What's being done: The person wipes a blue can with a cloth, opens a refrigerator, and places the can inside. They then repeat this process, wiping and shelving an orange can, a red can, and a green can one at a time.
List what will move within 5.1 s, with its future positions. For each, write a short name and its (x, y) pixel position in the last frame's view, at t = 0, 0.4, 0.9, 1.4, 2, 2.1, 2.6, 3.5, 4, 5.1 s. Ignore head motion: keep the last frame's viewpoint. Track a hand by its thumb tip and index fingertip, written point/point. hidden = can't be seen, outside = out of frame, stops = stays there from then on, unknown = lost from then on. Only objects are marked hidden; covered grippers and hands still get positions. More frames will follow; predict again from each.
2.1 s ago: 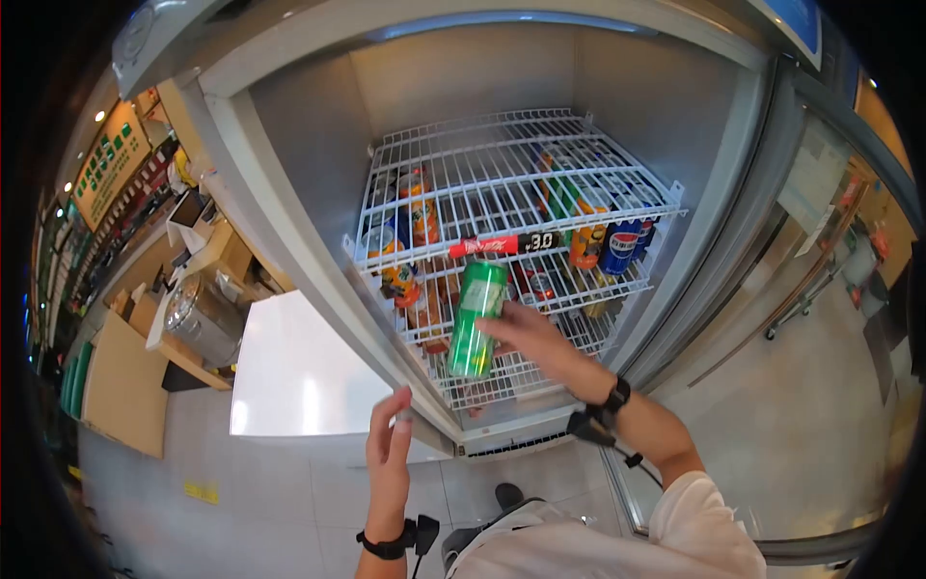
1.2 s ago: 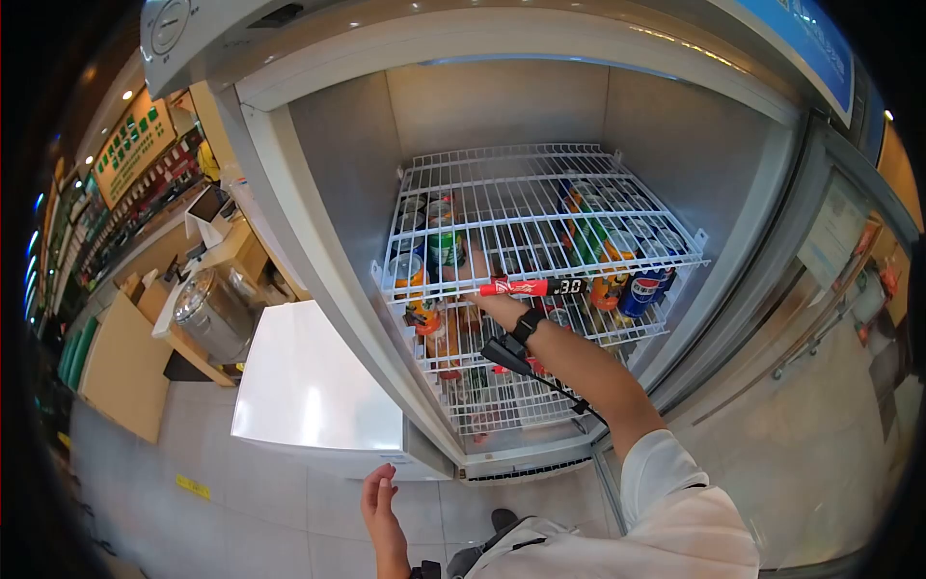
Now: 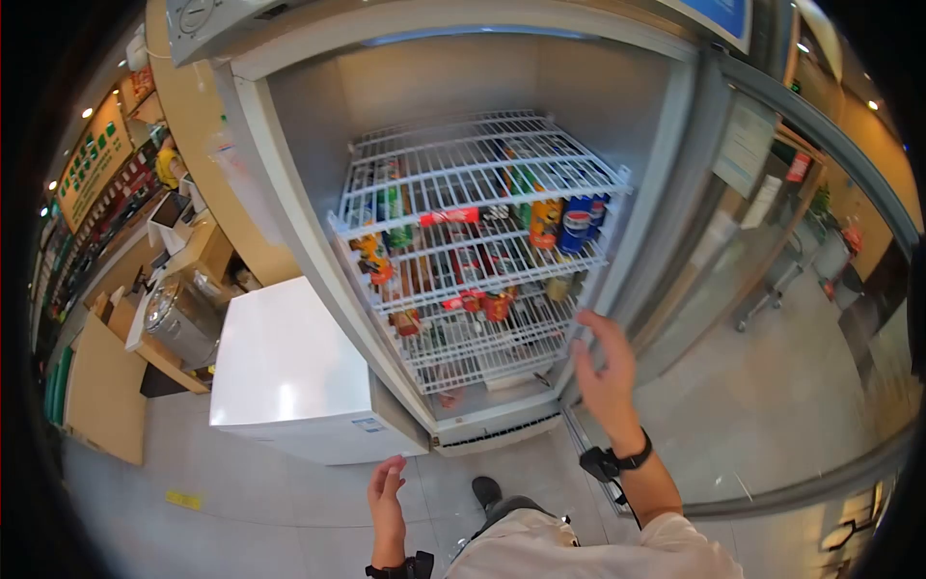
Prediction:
glass refrigerator door: (767, 311) (767, 311) (767, 322) (661, 238) (493, 211) (487, 212) (461, 214) hidden hidden hidden
left hand: (393, 466)/(398, 457) (425, 531)/(433, 524) (478, 570)/(486, 555) (451, 538)/(465, 511) (347, 394)/(353, 381) (347, 370)/(355, 360) (336, 352)/(350, 347) outside unknown
right hand: (581, 344)/(586, 314) (832, 544)/(845, 530) (764, 555)/(775, 537) (582, 550)/(598, 520) (488, 455)/(486, 432) (489, 445)/(486, 425) (481, 433)/(476, 421) outside outside outside

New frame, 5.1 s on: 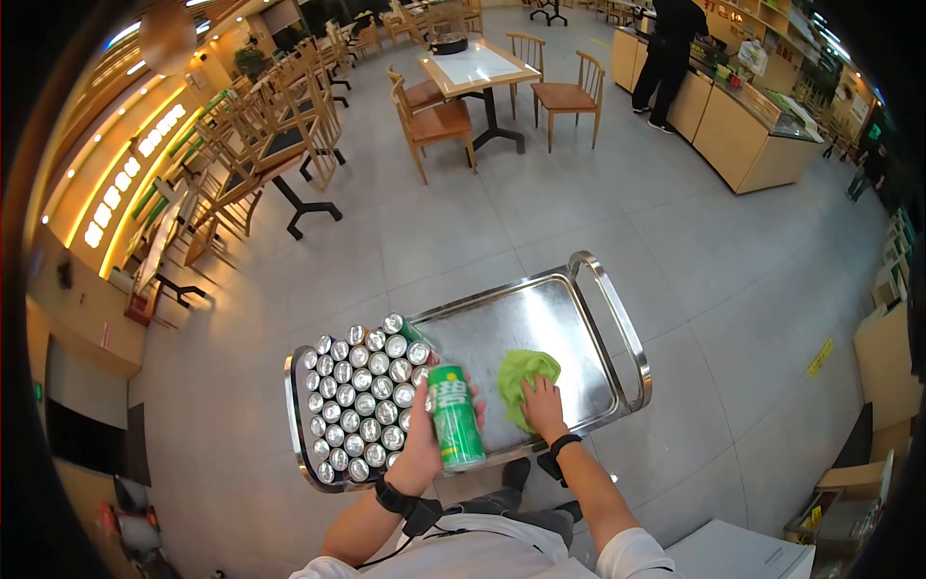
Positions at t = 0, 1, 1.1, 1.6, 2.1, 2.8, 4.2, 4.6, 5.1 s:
green soda can: (456, 418) outside outside outside outside hidden hidden outside outside
lime green cloth: (527, 382) (638, 538) (650, 554) outside outside outside outside outside outside
left hand: (417, 377)/(462, 376) (636, 527)/(645, 526) (643, 566)/(657, 540) outside outside outside outside outside outside
right hand: (522, 405)/(524, 377) (644, 574)/(660, 557) outside outside outside outside outside outside outside

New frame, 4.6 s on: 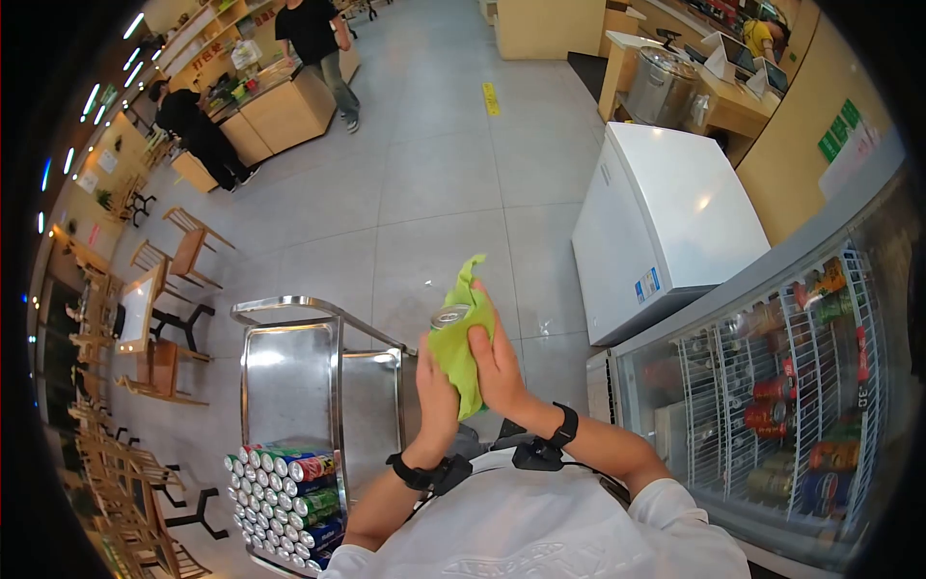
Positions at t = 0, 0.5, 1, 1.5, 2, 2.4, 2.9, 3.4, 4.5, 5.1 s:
green soda can: (454, 340) (420, 342) (425, 333) (432, 333) (427, 331) (400, 327) (395, 334) (417, 347) (461, 335) (425, 339)
lime green cloth: (463, 340) (441, 396) (435, 377) (443, 358) (442, 364) (430, 378) (458, 336) (464, 339) (497, 299) (457, 380)
left hand: (439, 345)/(452, 340) (394, 327)/(423, 329) (401, 323)/(442, 314) (408, 334)/(443, 316) (402, 332)/(440, 319) (362, 301)/(400, 297) (360, 308)/(401, 309) (398, 323)/(439, 326) (482, 337)/(450, 302) (440, 377)/(413, 296)
right hand: (469, 333)/(478, 287) (450, 391)/(453, 339) (454, 366)/(455, 317) (453, 346)/(456, 291) (448, 367)/(449, 307) (448, 382)/(438, 336) (468, 368)/(486, 306) (475, 380)/(459, 358) (519, 316)/(507, 296) (466, 326)/(436, 331)

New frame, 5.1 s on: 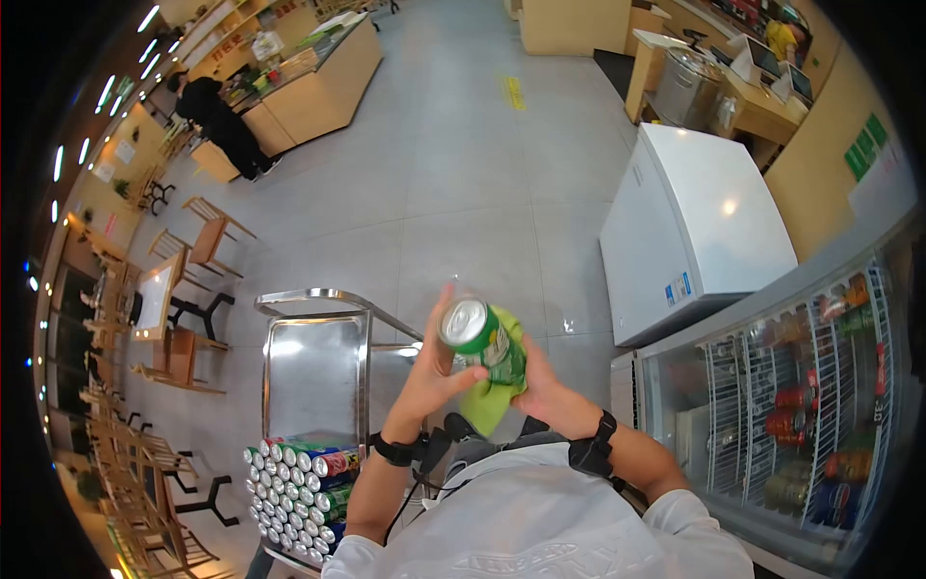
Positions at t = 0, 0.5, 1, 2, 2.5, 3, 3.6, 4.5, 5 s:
green soda can: (479, 342) (346, 343) (354, 316) (309, 425) (292, 412) (267, 434) (391, 322) (542, 204) (552, 171)
glass refrigerator door: (778, 405) (778, 405) (778, 405) (778, 405) hidden hidden (821, 382) (812, 371) (736, 520)
lime green cloth: (495, 379) (396, 324) (427, 292) (332, 340) (304, 349) (326, 405) (326, 405) hidden hidden
left hand: (495, 381)/(466, 296) (338, 351)/(322, 304) (343, 304)/(341, 284) (302, 410)/(309, 380) (302, 432)/(285, 409) (261, 442)/(270, 411) (385, 315)/(399, 311) (546, 206)/(553, 198) (557, 148)/(580, 173)
right hand: (514, 327)/(483, 332) (406, 319)/(380, 321) (420, 310)/(421, 290) (286, 372)/(279, 351) (260, 361)/(264, 353) (307, 390)/(309, 367) (638, 342)/(648, 335) (700, 316)/(710, 311) (552, 363)/(569, 373)

